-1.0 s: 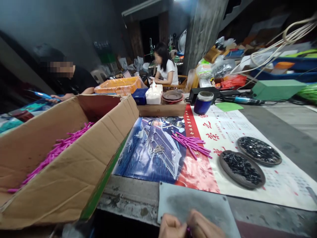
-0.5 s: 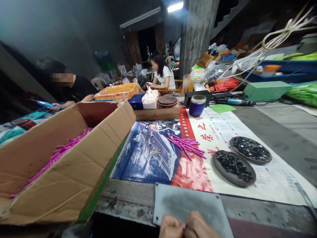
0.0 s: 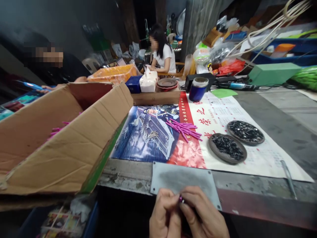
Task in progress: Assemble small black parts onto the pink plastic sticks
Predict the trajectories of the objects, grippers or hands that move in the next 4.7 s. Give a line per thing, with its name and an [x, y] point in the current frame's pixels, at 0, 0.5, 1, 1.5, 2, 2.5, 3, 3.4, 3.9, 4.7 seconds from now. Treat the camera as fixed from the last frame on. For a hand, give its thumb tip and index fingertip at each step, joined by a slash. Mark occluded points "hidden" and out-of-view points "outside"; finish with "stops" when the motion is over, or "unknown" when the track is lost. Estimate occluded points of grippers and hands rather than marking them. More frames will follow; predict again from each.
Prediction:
pink plastic stick with small black part: [181, 198] [175, 196] [174, 195] [176, 197] [176, 198] [175, 194] [174, 196] [178, 202] [179, 203] [179, 192]
left hand: [175, 207]/[181, 206] [171, 204]/[177, 205] [171, 204]/[176, 202] [174, 207]/[179, 210] [173, 207]/[178, 205] [172, 202]/[177, 201] [171, 205]/[175, 203] [175, 209]/[180, 214] [174, 212]/[179, 212] [175, 199]/[179, 198]
right hand: [183, 204]/[176, 201] [177, 200]/[175, 204] [176, 200]/[173, 206] [179, 199]/[175, 209] [175, 198]/[174, 204] [177, 198]/[171, 192] [176, 202]/[169, 200] [180, 200]/[178, 204] [178, 204]/[182, 225] [178, 191]/[178, 199]

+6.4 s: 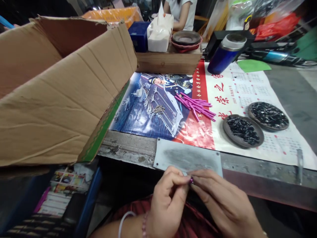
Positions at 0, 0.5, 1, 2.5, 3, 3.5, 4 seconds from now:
pink plastic stick with small black part: [191, 180] [195, 180] [193, 180] [198, 186] [197, 188] [190, 181] [189, 179]
left hand: [185, 184]/[191, 187] [188, 183]/[194, 186] [184, 186]/[194, 188] [190, 192]/[197, 196] [189, 194]/[197, 196] [184, 186]/[190, 187] [183, 185]/[188, 187]
right hand: [196, 184]/[187, 186] [192, 177]/[196, 182] [196, 182]/[193, 181] [202, 186]/[194, 197] [205, 188]/[203, 209] [193, 185]/[189, 182] [195, 183]/[189, 182]

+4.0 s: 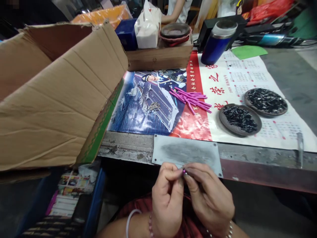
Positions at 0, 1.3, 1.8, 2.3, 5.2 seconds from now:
pink plastic stick with small black part: [184, 171] outside [195, 218] [195, 196] [179, 126]
right hand: [190, 175]/[184, 174] outside unknown

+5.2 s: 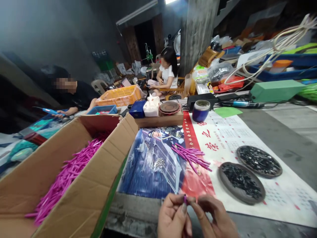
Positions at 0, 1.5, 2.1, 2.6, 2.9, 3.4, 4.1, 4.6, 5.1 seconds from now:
pink plastic stick with small black part: [185, 200] outside outside outside outside outside outside outside outside
left hand: [185, 203]/[186, 203] outside outside outside outside outside outside outside outside
right hand: [196, 204]/[196, 202] outside outside outside outside outside outside outside outside

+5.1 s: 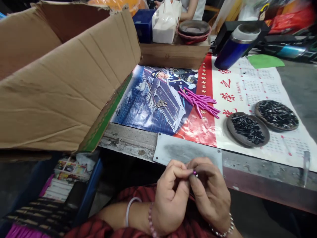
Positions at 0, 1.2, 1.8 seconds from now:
pink plastic stick with small black part: [194, 173] [199, 179] [196, 178]
left hand: [187, 177]/[194, 178] [192, 186]/[198, 191] [189, 182]/[195, 186]
right hand: [193, 175]/[193, 178] [202, 176]/[193, 185] [202, 177]/[199, 197]

